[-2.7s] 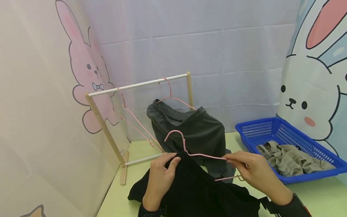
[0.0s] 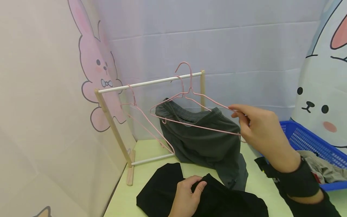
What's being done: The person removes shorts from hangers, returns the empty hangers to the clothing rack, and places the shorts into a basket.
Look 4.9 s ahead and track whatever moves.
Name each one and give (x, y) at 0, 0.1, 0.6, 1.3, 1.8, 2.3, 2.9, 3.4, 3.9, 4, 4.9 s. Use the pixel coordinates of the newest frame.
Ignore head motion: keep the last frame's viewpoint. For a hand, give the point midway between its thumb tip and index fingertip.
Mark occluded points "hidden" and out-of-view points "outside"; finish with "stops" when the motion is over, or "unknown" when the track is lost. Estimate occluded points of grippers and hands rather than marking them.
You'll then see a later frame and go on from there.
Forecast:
black shorts: hidden (207, 198) (199, 198) (195, 195) (204, 203) (206, 208) (203, 208) (201, 205) (203, 209) (204, 210) (209, 201)
pink wire hanger: hidden (188, 106) (171, 104) (165, 112) stops

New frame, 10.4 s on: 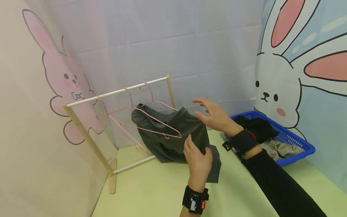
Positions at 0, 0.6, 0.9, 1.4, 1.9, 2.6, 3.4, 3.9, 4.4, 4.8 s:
dark gray shorts: (175, 136) (175, 136) (174, 136) (173, 137) (173, 138) (171, 135) (181, 134) (206, 144) (238, 165) (248, 169)
pink wire hanger: (156, 107) (155, 106) (155, 107) (154, 108) (155, 108) (157, 105) (171, 102) (201, 112) (223, 127) (230, 136)
left hand: (197, 141) (198, 148) (197, 147) (194, 146) (192, 150) (192, 149) (208, 147) (231, 164) (213, 163) (186, 147)
right hand: (193, 107) (183, 113) (182, 115) (181, 123) (181, 125) (184, 121) (204, 118) (241, 133) (273, 144) (283, 147)

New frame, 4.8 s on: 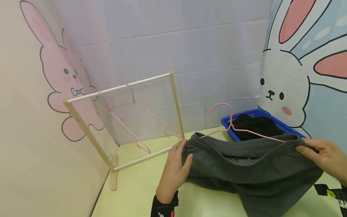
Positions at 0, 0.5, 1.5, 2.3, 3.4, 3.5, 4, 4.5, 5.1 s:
dark gray shorts: (252, 170) (238, 172) (219, 173) (205, 179) (199, 180) stops
pink wire hanger: (234, 135) (218, 141) (200, 138) (191, 146) (189, 149) (190, 150) (189, 151) (186, 149) (188, 148)
left hand: (188, 147) (179, 148) (167, 145) (183, 141) (177, 145) (177, 146) (175, 147) (171, 147) (174, 146)
right hand: (290, 148) (272, 146) (248, 138) (238, 142) (252, 150) (253, 152) (257, 158) (256, 165) (252, 171)

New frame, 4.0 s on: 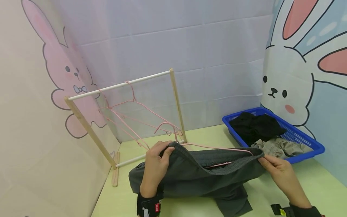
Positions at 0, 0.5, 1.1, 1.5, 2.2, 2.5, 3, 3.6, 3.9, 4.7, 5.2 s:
dark gray shorts: (198, 178) (199, 178) (197, 179) (198, 180) (193, 181) (193, 181) (193, 182) (193, 183) (194, 184) (195, 183) (197, 183)
pink wire hanger: (189, 149) (185, 147) (187, 146) (188, 147) (189, 148) (189, 148) (190, 150) (193, 150) (208, 144) (251, 142) (264, 130)
right hand: (257, 156) (256, 164) (252, 169) (252, 169) (262, 149) (262, 138) (217, 147) (222, 147) (240, 142) (291, 139) (306, 132)

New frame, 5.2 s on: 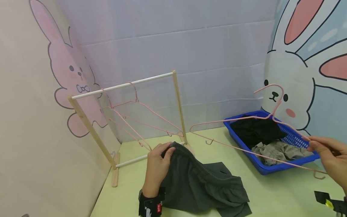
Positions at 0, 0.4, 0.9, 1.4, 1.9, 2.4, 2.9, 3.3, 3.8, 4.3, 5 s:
dark gray shorts: (198, 184) (199, 185) (202, 189) (199, 187) (194, 184) (193, 186) (198, 192) (199, 192) (197, 191) (205, 190) (206, 189)
pink wire hanger: (266, 133) (259, 115) (212, 100) (176, 95) (163, 106) stops
left hand: (175, 146) (188, 152) (213, 178) (208, 188) (205, 189) (206, 189) (203, 186) (175, 183) (172, 189) (196, 186) (199, 183)
right hand: (307, 136) (299, 122) (244, 102) (201, 96) (182, 104) (182, 107) (201, 100) (217, 145) (212, 184) (210, 190) (208, 186)

